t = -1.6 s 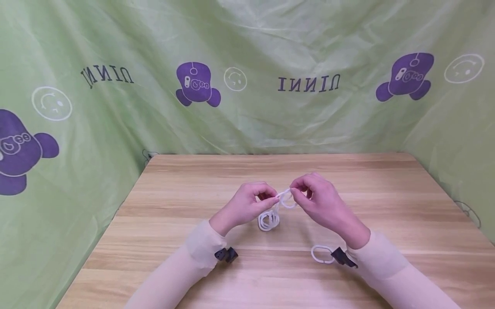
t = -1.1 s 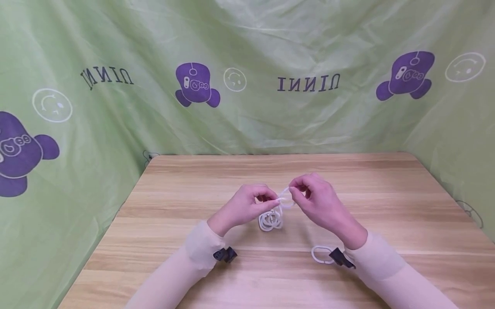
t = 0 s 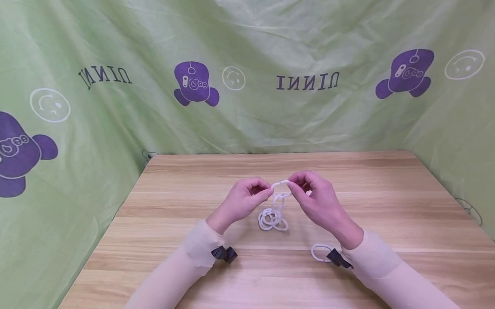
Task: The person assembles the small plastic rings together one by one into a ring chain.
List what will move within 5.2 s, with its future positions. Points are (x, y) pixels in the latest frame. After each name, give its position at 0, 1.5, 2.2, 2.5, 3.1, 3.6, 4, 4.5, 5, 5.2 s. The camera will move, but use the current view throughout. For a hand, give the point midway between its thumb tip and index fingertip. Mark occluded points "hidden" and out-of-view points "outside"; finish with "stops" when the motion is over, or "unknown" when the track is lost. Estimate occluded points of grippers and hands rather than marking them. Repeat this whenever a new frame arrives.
white plastic ring: (281, 188) (278, 191) (279, 192) (279, 192) (282, 197) (284, 201) (285, 202) (286, 208) hidden hidden
white plastic ring: hidden (318, 196) (314, 197) (305, 197) (293, 205) (291, 206) (292, 206) (287, 199) (286, 194) (285, 194)
left hand: (273, 193) (269, 192) (270, 193) (270, 193) (274, 197) (277, 201) (277, 203) (281, 207) (277, 200) (278, 201)
right hand: (289, 185) (327, 195) (322, 194) (310, 192) (297, 199) (294, 200) (294, 199) (292, 195) (292, 189) (292, 189)

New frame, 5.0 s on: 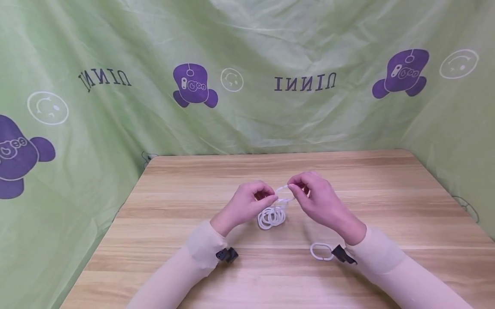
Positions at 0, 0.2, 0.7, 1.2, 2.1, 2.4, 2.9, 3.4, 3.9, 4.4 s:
white plastic ring: (285, 193) (284, 193) (283, 193) (282, 192) (283, 194) (283, 194) (285, 196) (286, 198) (289, 204) (289, 198)
white plastic ring: (322, 251) (322, 251) (322, 251) (322, 251) (317, 254) (302, 231) (295, 200) (294, 196) (293, 197) (298, 183)
right hand: (290, 188) (290, 188) (294, 191) (306, 225) (311, 247) (299, 224) (300, 194) (299, 191) (297, 191) (305, 177)

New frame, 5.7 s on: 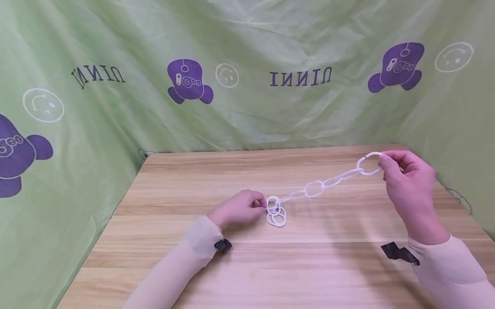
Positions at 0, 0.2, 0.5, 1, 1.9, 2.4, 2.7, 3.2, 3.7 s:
white plastic ring chain: (294, 197) (310, 207) (330, 213) (330, 211) (295, 211) (266, 202) (257, 201) (260, 199) (262, 201)
white plastic ring: (333, 181) (348, 195) (352, 203) (350, 199) (335, 205) (309, 198) (302, 199) (305, 198) (305, 204)
white plastic ring: (350, 174) (358, 178) (359, 184) (358, 187) (342, 192) (324, 193) (319, 196) (322, 197) (320, 205)
white plastic ring: (370, 163) (373, 163) (367, 168) (366, 175) (348, 179) (337, 182) (334, 190) (339, 192) (336, 203)
left hand: (265, 211) (267, 208) (275, 222) (298, 213) (250, 205) (216, 200) (204, 199) stops
right hand: (384, 157) (386, 158) (378, 163) (375, 170) (356, 175) (344, 178) (342, 183) (349, 189) (347, 201)

